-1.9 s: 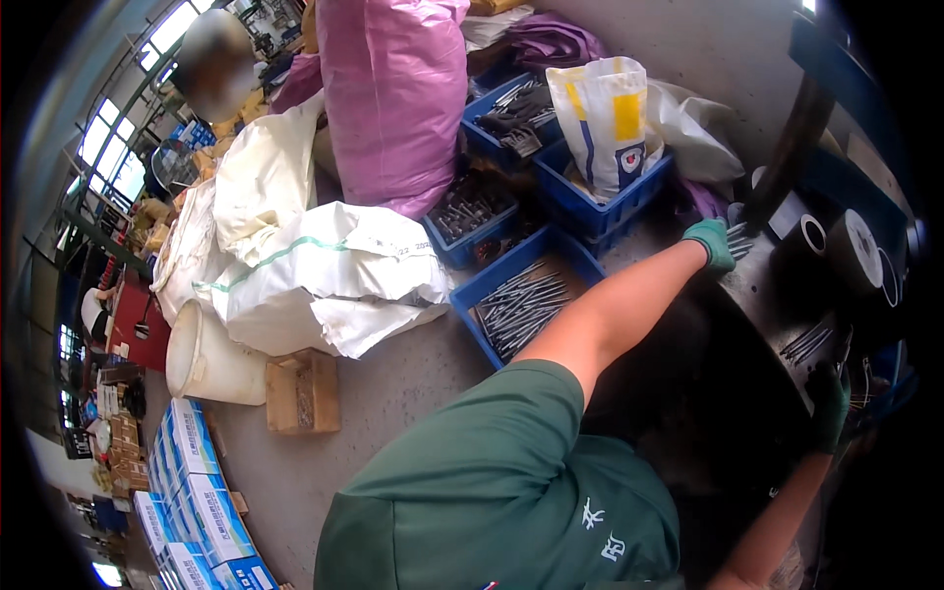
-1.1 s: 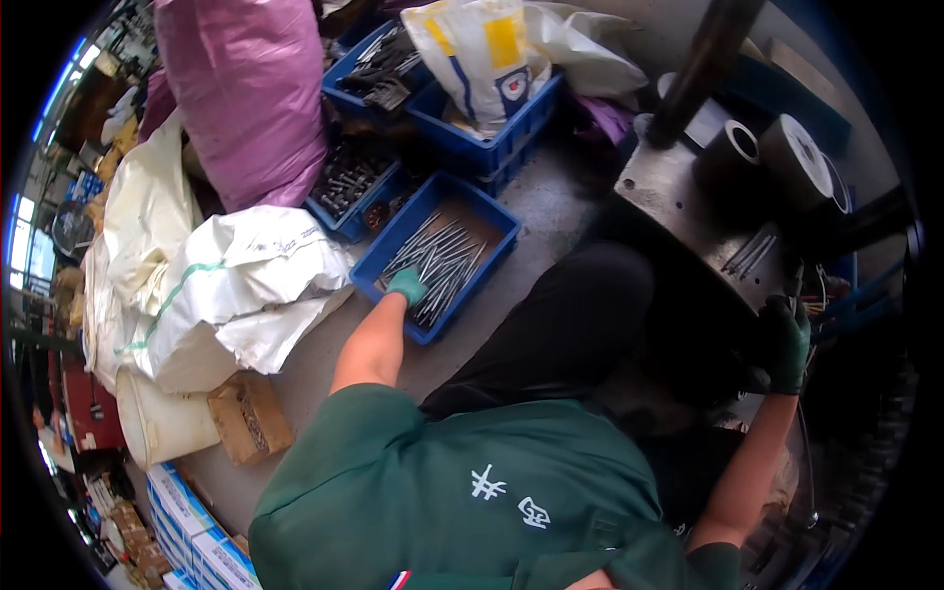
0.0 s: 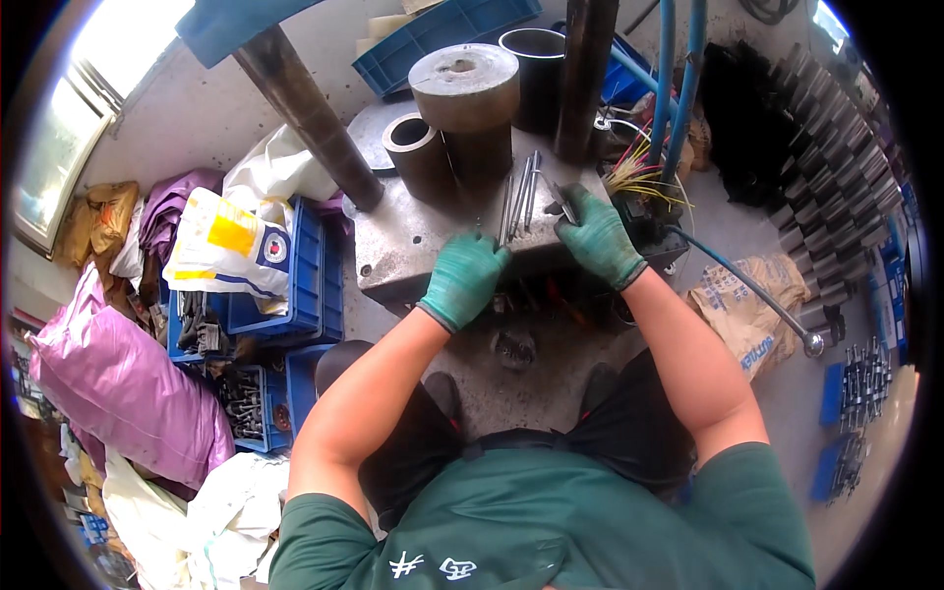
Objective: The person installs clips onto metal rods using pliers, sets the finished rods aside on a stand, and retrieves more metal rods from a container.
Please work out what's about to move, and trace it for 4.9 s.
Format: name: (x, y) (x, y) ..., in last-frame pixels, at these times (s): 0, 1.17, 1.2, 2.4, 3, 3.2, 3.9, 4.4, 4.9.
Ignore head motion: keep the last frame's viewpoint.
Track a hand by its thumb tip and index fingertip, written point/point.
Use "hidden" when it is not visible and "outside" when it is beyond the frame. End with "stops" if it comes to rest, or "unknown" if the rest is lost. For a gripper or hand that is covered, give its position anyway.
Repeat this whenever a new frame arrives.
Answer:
metal pliers: (561, 201) (513, 226) (518, 216) (496, 205) (511, 191) (498, 223) (491, 225) (521, 197) (527, 223)
metal rod: (506, 208) (435, 191) (439, 193) (443, 206) (438, 217) (434, 219) (429, 219) (457, 211) (484, 217)
left hand: (494, 265)/(499, 252) (440, 200)/(442, 196) (444, 201)/(446, 196) (456, 211)/(461, 198) (446, 210)/(451, 208) (446, 210)/(450, 210) (444, 210)/(446, 208) (446, 219)/(450, 204) (460, 241)/(474, 213)
right hand: (561, 224)/(559, 196) (496, 248)/(504, 239) (498, 240)/(507, 232) (502, 225)/(500, 208) (530, 233)/(517, 185) (534, 241)/(497, 203) (529, 241)/(492, 207) (533, 221)/(523, 190) (544, 249)/(524, 217)

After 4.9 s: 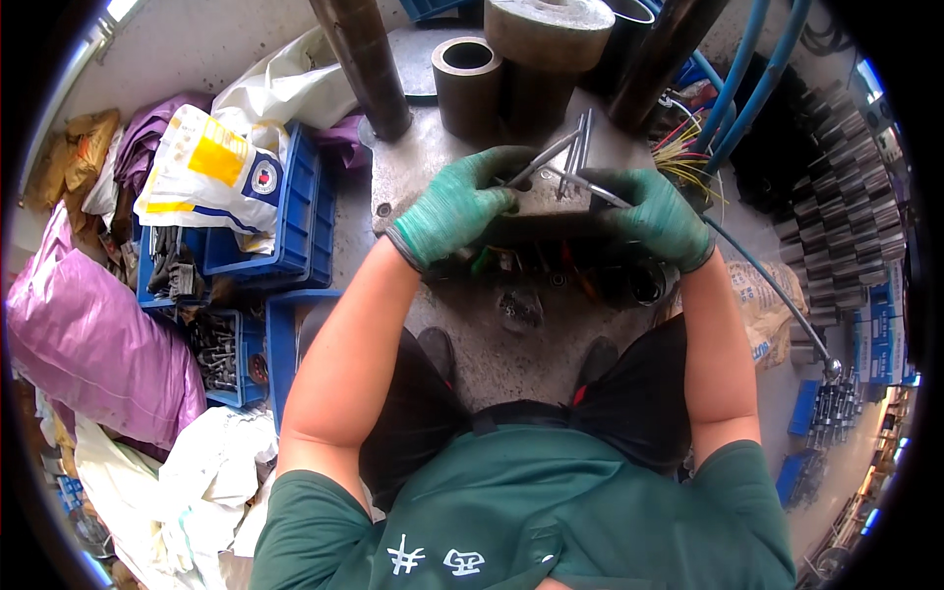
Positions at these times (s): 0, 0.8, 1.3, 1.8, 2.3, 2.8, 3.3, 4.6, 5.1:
metal pliers: (587, 186) (566, 197) (562, 203) (561, 199) (572, 195) (525, 214) (588, 165) (553, 187) (578, 162)
metal rod: (531, 168) (540, 167) (536, 164) (536, 159) (505, 136) (472, 118) (489, 135) (475, 151) (496, 150)
left hand: (510, 192)/(526, 162) (503, 175)/(531, 159) (498, 176)/(528, 151) (502, 166)/(526, 144) (485, 146)/(516, 124) (459, 131)/(482, 106) (510, 171)/(510, 148) (495, 169)/(502, 170) (494, 164)/(506, 152)
right hand: (604, 218)/(582, 178) (588, 232)/(559, 193) (581, 231)/(556, 192) (581, 231)/(555, 189) (583, 213)/(570, 183) (540, 220)/(545, 203) (554, 195)/(562, 187) (585, 213)/(562, 168) (596, 191)/(583, 157)

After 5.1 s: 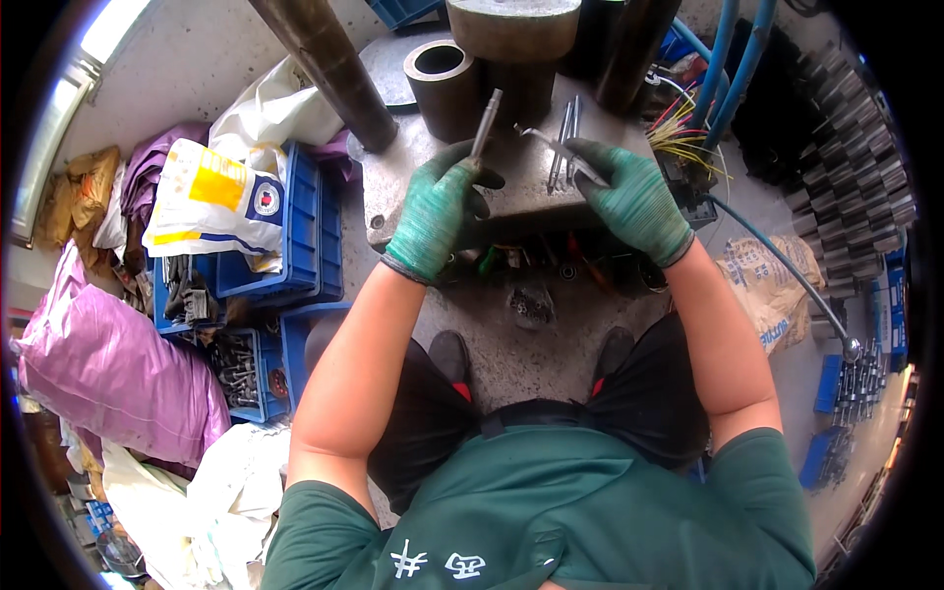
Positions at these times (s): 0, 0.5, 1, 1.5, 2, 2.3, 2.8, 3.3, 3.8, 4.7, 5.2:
metal pliers: (562, 152) (581, 157) (571, 188) (563, 200) (560, 205) (560, 206) (572, 201) (602, 138) (628, 130) (642, 144) (621, 150)
metal rod: (476, 150) (488, 167) (508, 181) (510, 189) (508, 195) (514, 193) (513, 195) (505, 175) (481, 159) (341, 387) hidden
left hand: (475, 164)/(488, 151) (477, 181)/(483, 154) (488, 187)/(501, 170) (499, 189)/(503, 187) (494, 193)/(512, 192) (499, 192)/(516, 191) (503, 181)/(524, 184) (500, 174)/(514, 165) (484, 161)/(506, 153) (335, 403)/(334, 402) (318, 391)/(313, 383)
right hand: (584, 180)/(566, 146) (597, 183)/(581, 148) (589, 211)/(568, 178) (583, 222)/(560, 188) (582, 226)/(558, 189) (583, 223)/(561, 185) (598, 231)/(575, 185) (606, 170)/(593, 148) (626, 154)/(638, 116) (660, 172)/(629, 139) (772, 341)/(773, 324)

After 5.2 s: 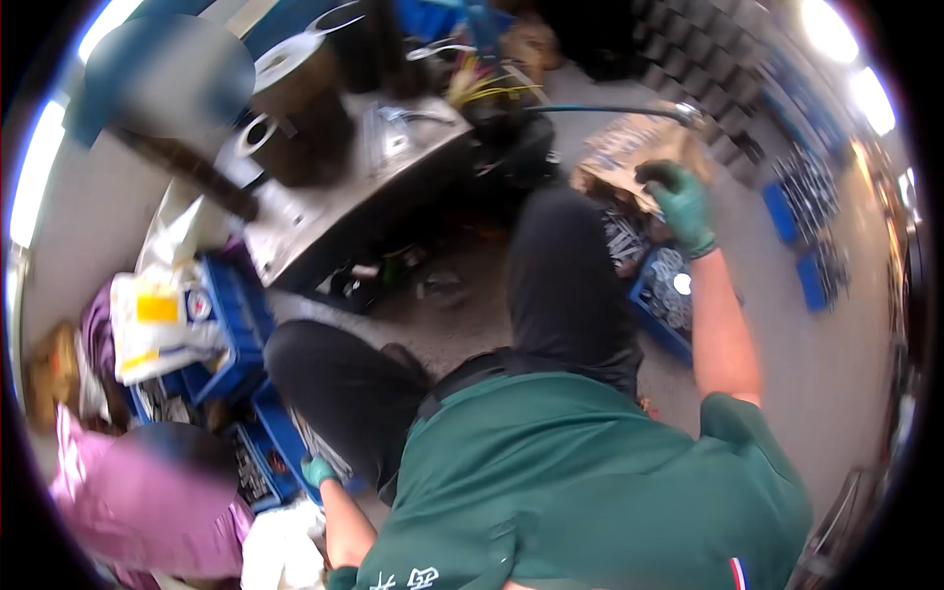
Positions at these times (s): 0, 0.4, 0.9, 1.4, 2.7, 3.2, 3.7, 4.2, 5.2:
brown paper sack with blue lettering: (637, 162) (637, 162) (637, 162) (637, 162) (655, 173) (638, 171) stops
left hand: (314, 456)/(308, 452) (213, 361)/(209, 354) (206, 259)/(203, 248) (203, 286)/(199, 277) (197, 297)/(196, 287) (199, 297)/(198, 287) (194, 302)/(194, 291) (197, 296)/(199, 286) (200, 292)/(201, 283)
right hand: (648, 186)/(637, 172) (640, 267)/(636, 261) (612, 232)/(605, 223) (585, 199)/(583, 191) (600, 229)/(601, 221) (620, 211)/(629, 215) (645, 197)/(654, 198) (634, 208)/(645, 205) (586, 213)/(608, 218)

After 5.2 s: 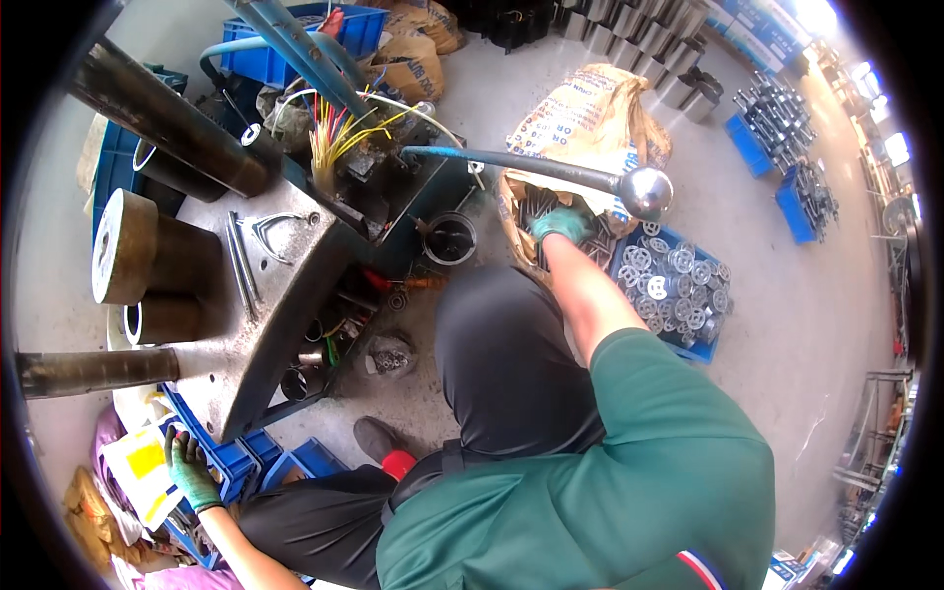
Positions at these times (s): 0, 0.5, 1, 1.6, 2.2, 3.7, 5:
large bunch of metal rods: hidden hidden hidden hidden hidden (580, 176) (738, 421)
left hand: (172, 440)/(169, 427) (173, 427)/(173, 412) (186, 448)/(178, 416) (182, 416)/(177, 394) (171, 419)/(174, 403) (177, 420)/(172, 407) (419, 449)/(431, 392)
right hand: (531, 215)/(559, 211) (562, 222)/(572, 220) (542, 234)/(562, 222) (552, 242)/(566, 233) (553, 234)/(558, 233) (563, 195)/(566, 194) (690, 525)/(690, 402)

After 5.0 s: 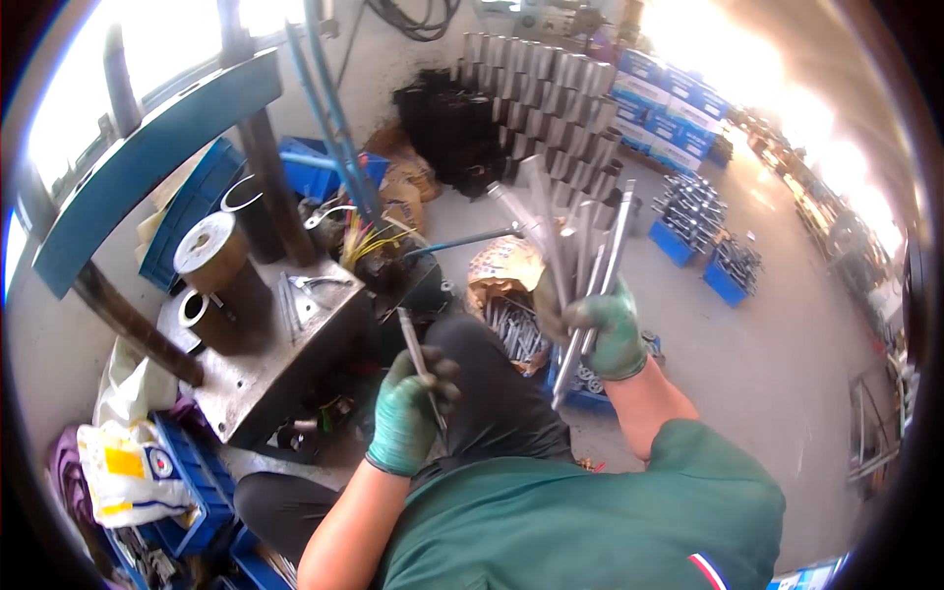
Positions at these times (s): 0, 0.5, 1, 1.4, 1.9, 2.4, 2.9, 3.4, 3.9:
large bunch of metal rods: (578, 280) (290, 365) (182, 345) (205, 338) (232, 345) (246, 325) (261, 318) (327, 263) (321, 278)
metal rod: (422, 372) (238, 377) (211, 372) (193, 368) (174, 363) (164, 378) (202, 333) (299, 303) hidden
left hand: (428, 375)/(435, 351) (211, 353)/(250, 330) (165, 331)/(157, 330) (194, 316)/(177, 307) (176, 338)/(166, 315) (161, 356)/(147, 329) (212, 325)/(206, 314) (299, 321)/(299, 302) (305, 318)/(297, 291)
right hand: (573, 316)/(547, 271) (302, 389)/(271, 345) (195, 369)/(182, 337) (206, 360)/(202, 343) (218, 371)/(207, 351) (229, 337)/(227, 324) (247, 328)/(249, 320) (313, 267)/(311, 270) (323, 257)/(315, 258)

